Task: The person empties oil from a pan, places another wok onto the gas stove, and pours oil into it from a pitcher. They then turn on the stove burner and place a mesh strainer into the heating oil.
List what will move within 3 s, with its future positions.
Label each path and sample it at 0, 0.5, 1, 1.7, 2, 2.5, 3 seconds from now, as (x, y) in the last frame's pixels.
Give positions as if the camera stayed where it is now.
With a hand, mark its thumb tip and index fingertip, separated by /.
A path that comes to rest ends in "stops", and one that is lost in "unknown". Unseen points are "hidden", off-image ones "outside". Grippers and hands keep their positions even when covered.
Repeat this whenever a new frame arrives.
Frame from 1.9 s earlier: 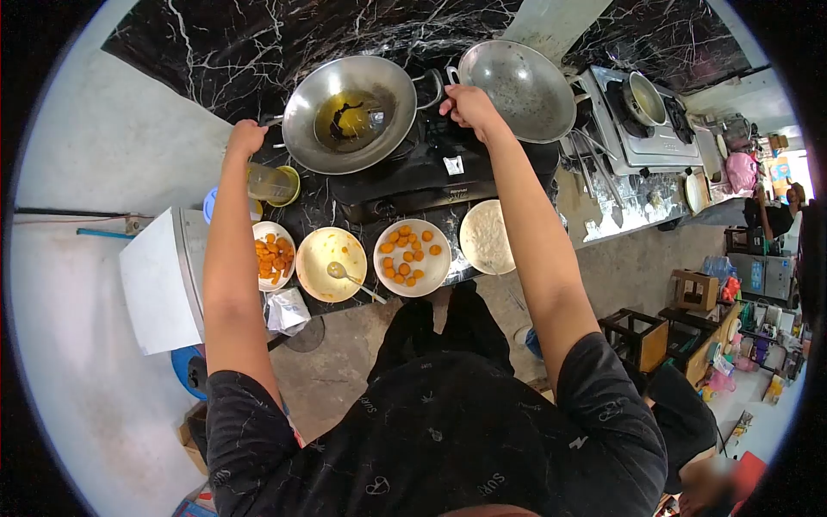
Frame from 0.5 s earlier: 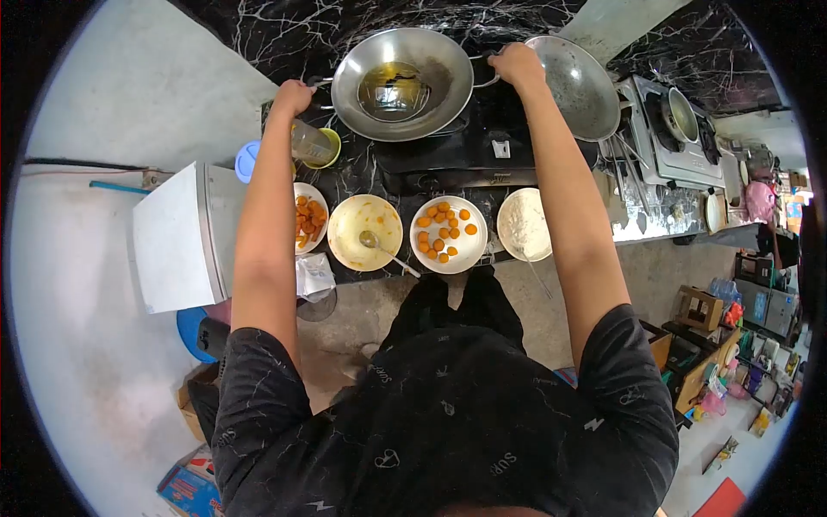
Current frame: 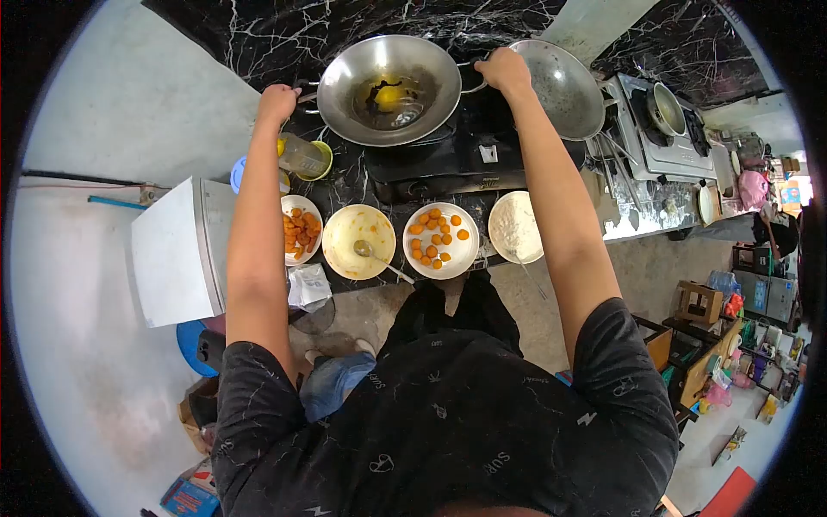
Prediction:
shiny steel wok with black handles: (389, 90) (434, 90) (556, 107) (598, 126) (601, 123) (607, 112) (623, 98)
left hand: (301, 89)/(292, 100) (327, 74)/(318, 86) (448, 67)/(435, 77) (518, 105)/(513, 120) (525, 109)/(519, 120) (533, 122)/(532, 132) (559, 132)/(558, 142)
right hand: (476, 65)/(492, 66) (534, 73)/(545, 77) (638, 104)/(643, 108) (652, 102)/(658, 108) (650, 93)/(658, 98) (644, 62)/(652, 67) (646, 32)/(653, 39)

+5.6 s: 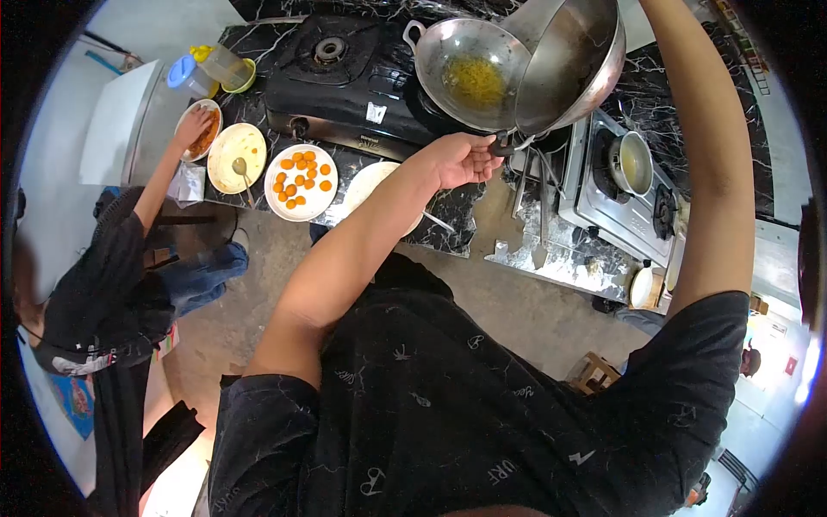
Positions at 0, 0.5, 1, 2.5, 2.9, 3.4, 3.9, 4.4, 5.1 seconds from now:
shiny steel wok with black handles: hidden hidden hidden (502, 399) (518, 408) (539, 377) (532, 332) (512, 303) (525, 301)

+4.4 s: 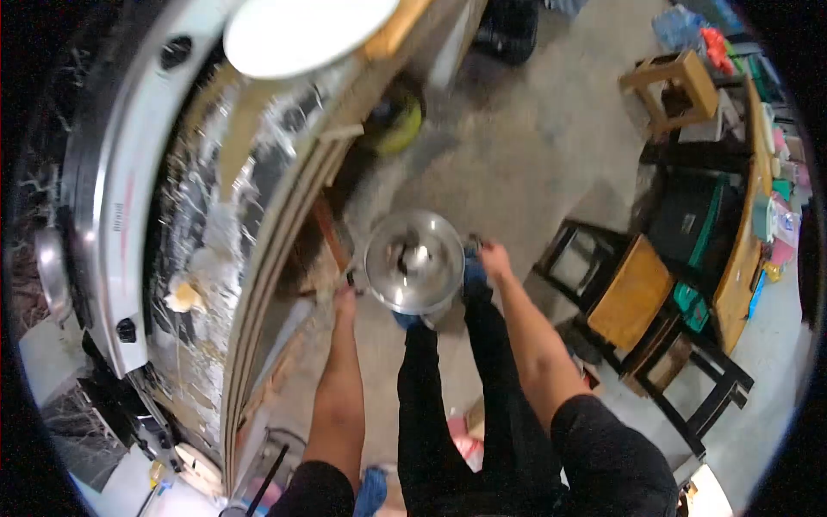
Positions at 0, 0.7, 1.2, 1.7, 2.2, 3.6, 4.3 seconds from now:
shiny steel wok with black handles: (415, 262) (412, 248) (721, 268) hidden hidden hidden hidden
left hand: (354, 285)/(353, 284) (350, 273)/(343, 268) (555, 250)/(511, 217) unknown
right hand: (476, 249)/(482, 245) (481, 235)/(487, 231) (779, 277)/(774, 263) unknown

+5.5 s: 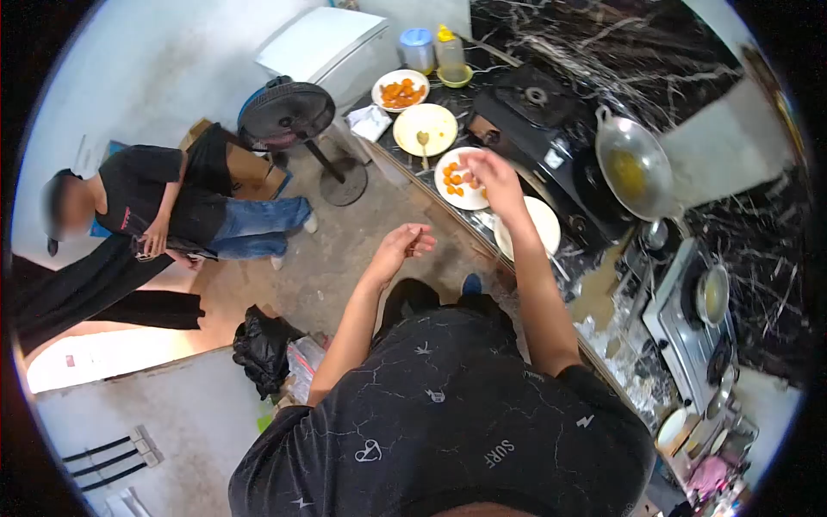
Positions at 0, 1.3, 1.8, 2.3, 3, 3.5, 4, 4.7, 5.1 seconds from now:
clear plastic pitcher with blue lid: (417, 50) (413, 37) (428, 57) (438, 87) (525, 122) (665, 196) (662, 256) (585, 299) (582, 290)
left hand: (415, 229)/(428, 231) outside (383, 12)/(391, 5) (402, 37)/(409, 30) (402, 22)/(421, 21) (436, 121)/(445, 128) (569, 212)/(579, 215) (576, 331)/(576, 320) (588, 334)/(587, 331)
right hand: (472, 163)/(464, 161) (395, 12)/(405, 22) (410, 25)/(422, 33) (421, 53)/(434, 64) (526, 80)/(528, 89) (682, 160)/(681, 185) (697, 276)/(676, 281) (593, 328)/(585, 331) (603, 303)/(607, 313)

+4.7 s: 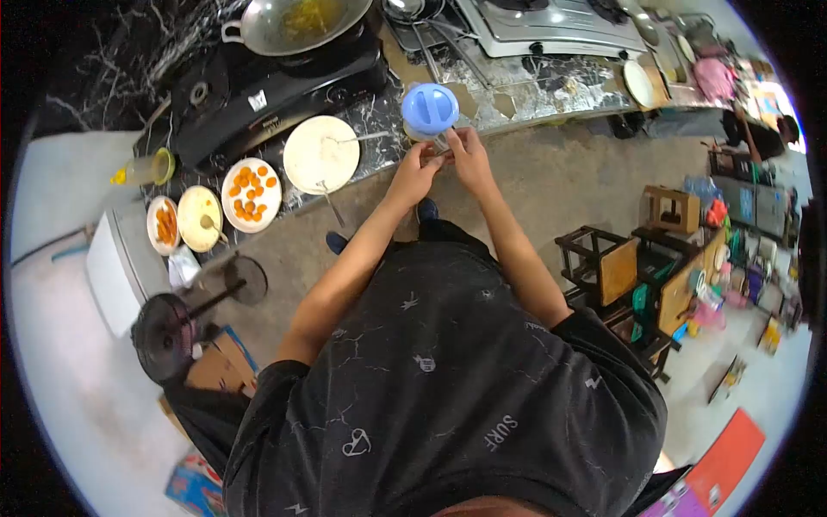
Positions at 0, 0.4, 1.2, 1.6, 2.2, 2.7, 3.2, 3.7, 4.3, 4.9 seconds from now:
clear plastic pitcher with blue lid: (429, 114) (421, 113) (430, 112) (437, 71) outside outside outside outside outside outside
left hand: (441, 158)/(433, 147) (456, 142)/(454, 140) (442, 170)/(444, 170) (384, 183)/(396, 173) (242, 187)/(259, 173) (229, 198)/(244, 186) (224, 199)/(239, 187) stops
right hand: (453, 132)/(455, 140) (425, 111)/(443, 108) (450, 137)/(452, 139) (471, 55)/(472, 70) outside outside outside outside outside outside

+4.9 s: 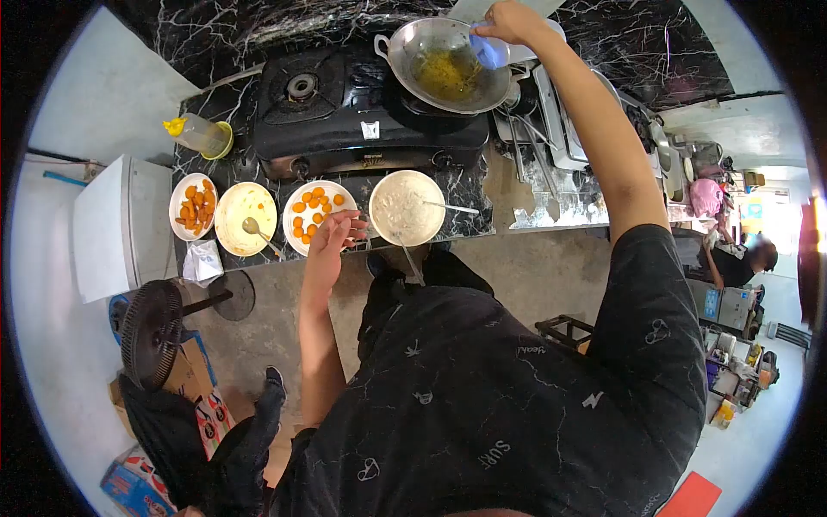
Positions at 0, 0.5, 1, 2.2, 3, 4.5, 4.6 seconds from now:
clear plastic pitcher with blue lid: (510, 47) (511, 43) (519, 42) (531, 53) (468, 67) (170, 140) (170, 140)
right hand: (478, 33)/(498, 26) (477, 30)/(499, 24) (484, 27)/(505, 20) (551, 19)/(550, 35) (526, 60)/(519, 70) (177, 220)/(180, 211) (203, 239)/(205, 219)

